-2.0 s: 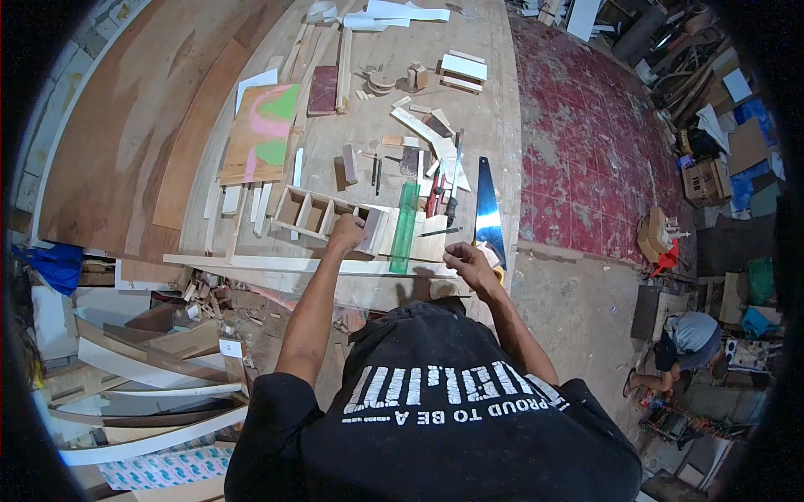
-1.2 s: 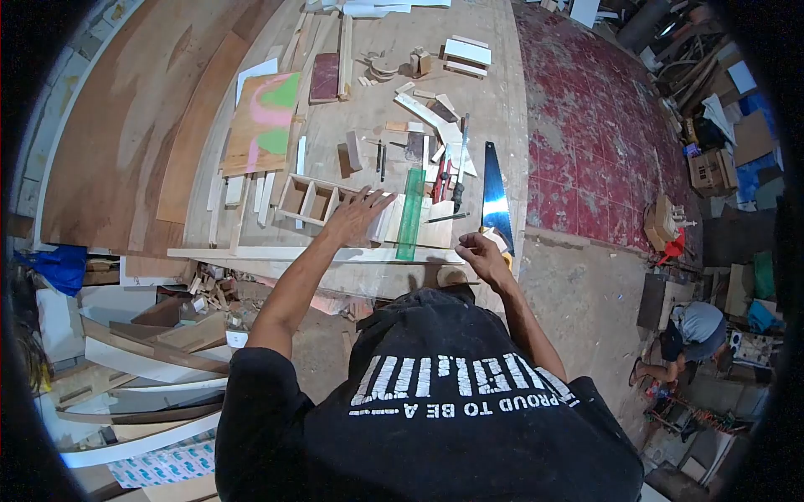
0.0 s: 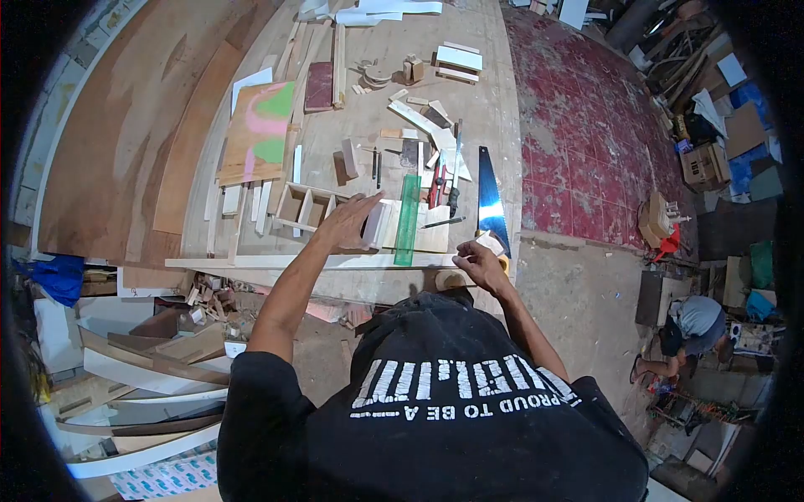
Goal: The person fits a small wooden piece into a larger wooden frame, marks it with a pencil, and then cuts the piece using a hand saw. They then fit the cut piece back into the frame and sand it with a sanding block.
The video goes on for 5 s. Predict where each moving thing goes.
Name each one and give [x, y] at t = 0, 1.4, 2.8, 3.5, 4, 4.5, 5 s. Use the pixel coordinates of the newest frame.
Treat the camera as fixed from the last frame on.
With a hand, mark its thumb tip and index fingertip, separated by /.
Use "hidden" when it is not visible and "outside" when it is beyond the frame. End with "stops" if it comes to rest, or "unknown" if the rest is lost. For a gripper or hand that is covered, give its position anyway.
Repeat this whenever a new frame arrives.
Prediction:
small wooden block with mauve face: [376, 223] [374, 220] [375, 221] [371, 216] [393, 219] [395, 219] [383, 187]
left hand: [368, 249]/[382, 192] [383, 243]/[363, 226] [368, 221]/[364, 211] [365, 217]/[362, 202] [387, 221]/[380, 204] [395, 223]/[390, 211] [378, 192]/[375, 184]
right hand: [454, 258]/[459, 250] [452, 261]/[456, 252] [456, 261]/[461, 253] [442, 248]/[447, 236] [395, 214]/[407, 186] [397, 201]/[412, 178] [383, 209]/[399, 176]

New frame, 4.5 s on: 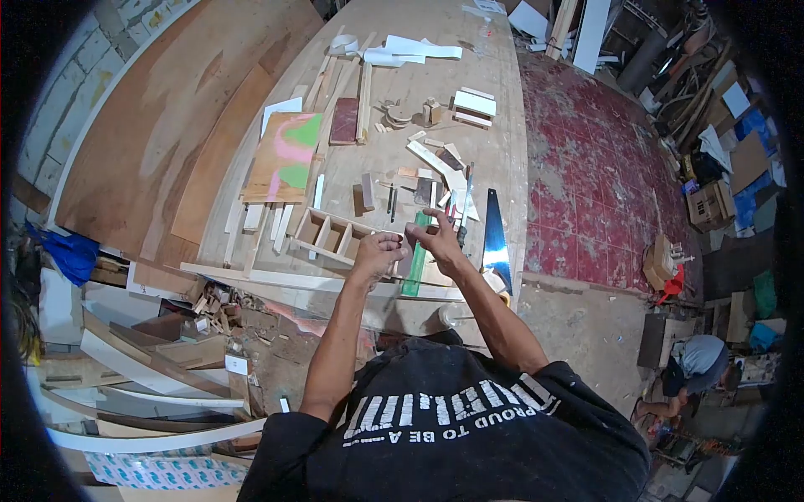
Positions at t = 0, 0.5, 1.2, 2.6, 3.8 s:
small wooden block with mauve face: [406, 248] [397, 220] [378, 152] stops
small wooden block with mauve face: [367, 192] [367, 192] [367, 192] [366, 180] [391, 270]
left hand: [405, 252]/[401, 241] [392, 223]/[390, 216] [377, 151]/[373, 148] [366, 190]/[363, 186] [387, 287]/[385, 262]
right hand: [409, 231]/[424, 212] [396, 239]/[412, 210] [415, 188]/[432, 181] [422, 206]/[425, 202] [407, 268]/[400, 237]

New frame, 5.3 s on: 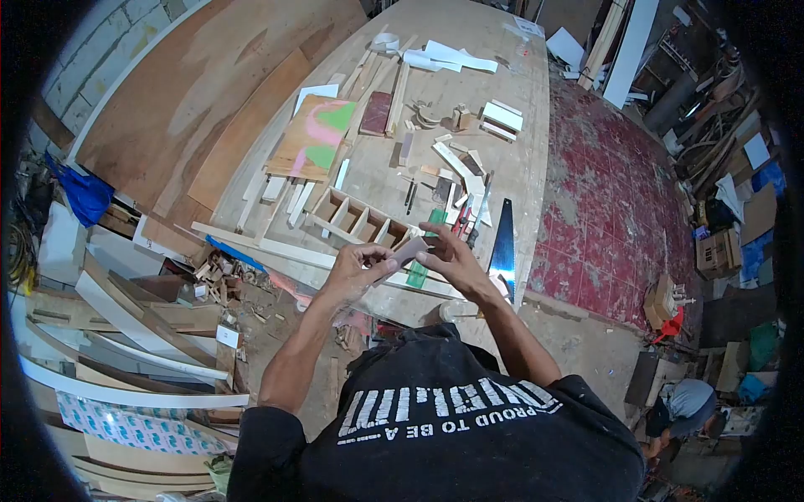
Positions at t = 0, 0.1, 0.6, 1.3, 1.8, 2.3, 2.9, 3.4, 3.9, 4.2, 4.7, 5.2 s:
small wooden block with mauve face: [401, 257] [401, 260] [389, 254] [408, 254] [421, 245] [409, 247] [410, 251] [407, 255] [406, 257] [402, 266] [388, 285] [392, 233]
left hand: [396, 266]/[396, 262] [401, 267]/[401, 263] [389, 252]/[396, 255] [410, 254]/[413, 254] [421, 251]/[422, 229] [407, 261]/[397, 241] [403, 265]/[398, 247] [396, 265]/[398, 246] [392, 268]/[392, 252] [398, 267]/[396, 260] [401, 273]/[402, 272] [391, 230]/[393, 229]
right hand: [418, 256]/[420, 227] [415, 254]/[417, 230] [410, 244]/[417, 227] [419, 239]/[419, 226] [434, 235]/[430, 218] [422, 238]/[425, 229] [418, 251]/[422, 225] [425, 264]/[420, 246] [426, 266]/[420, 249] [419, 273]/[412, 254] [409, 256]/[408, 243] [393, 232]/[394, 232]

